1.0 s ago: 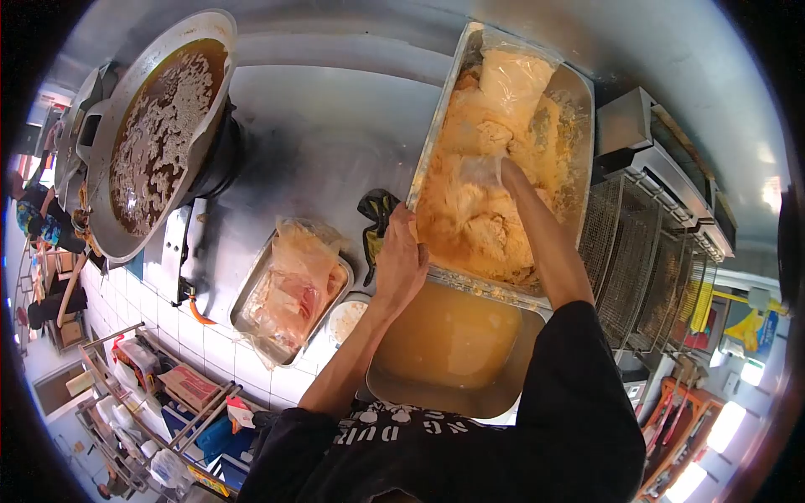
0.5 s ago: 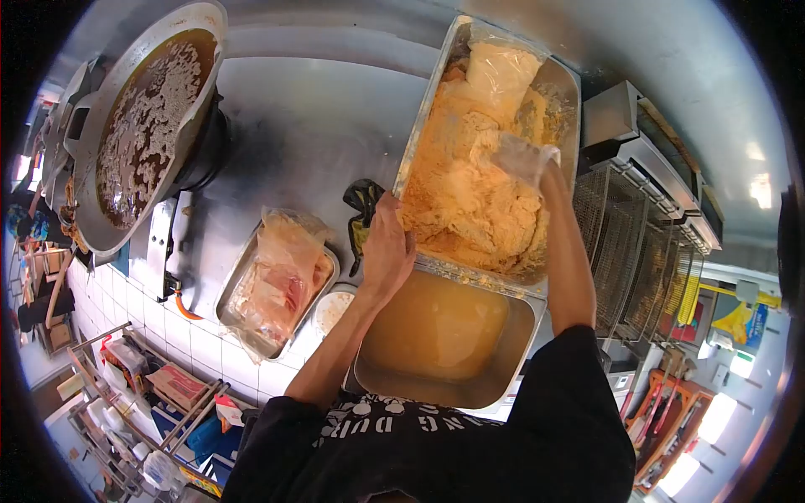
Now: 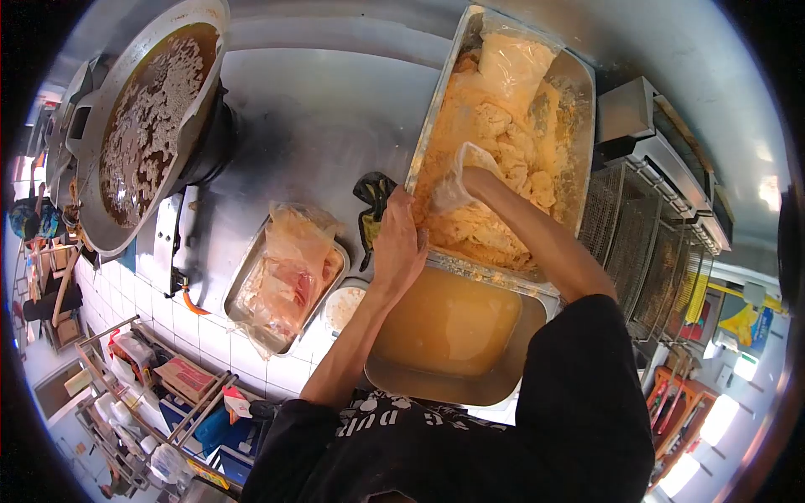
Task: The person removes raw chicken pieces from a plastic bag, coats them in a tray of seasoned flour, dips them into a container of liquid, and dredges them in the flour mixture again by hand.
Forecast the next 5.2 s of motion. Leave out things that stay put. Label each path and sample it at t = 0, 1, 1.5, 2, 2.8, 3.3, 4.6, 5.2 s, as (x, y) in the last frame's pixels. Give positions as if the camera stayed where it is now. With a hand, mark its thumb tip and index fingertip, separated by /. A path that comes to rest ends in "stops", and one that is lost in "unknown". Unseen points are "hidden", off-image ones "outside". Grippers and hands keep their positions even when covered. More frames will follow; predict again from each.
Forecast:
flour-coated chicken pieces: (484, 201) (486, 190) (488, 173) (483, 186) (501, 201) (476, 191) (488, 200) (475, 200)
right hand: (432, 203)/(443, 195) (480, 218)/(477, 205) (452, 194)/(431, 174) (483, 210)/(478, 201) (545, 230)/(544, 215) (503, 211)/(505, 204) (543, 220)/(540, 207) (491, 224)/(488, 216)

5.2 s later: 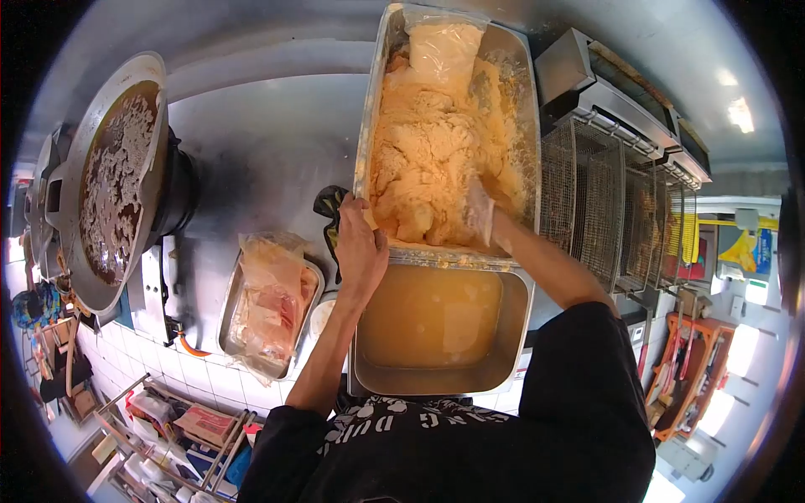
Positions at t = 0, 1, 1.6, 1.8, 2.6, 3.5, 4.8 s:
flour-coated chicken pieces: (434, 191) (440, 192) (444, 202) (440, 182) (443, 178) (450, 189) (453, 189)
right hand: (454, 210)/(450, 203) (478, 234)/(482, 229) (462, 227)/(466, 224) (422, 227)/(427, 220) (442, 119)/(447, 120) (469, 137)/(477, 128) (476, 148)/(485, 148)

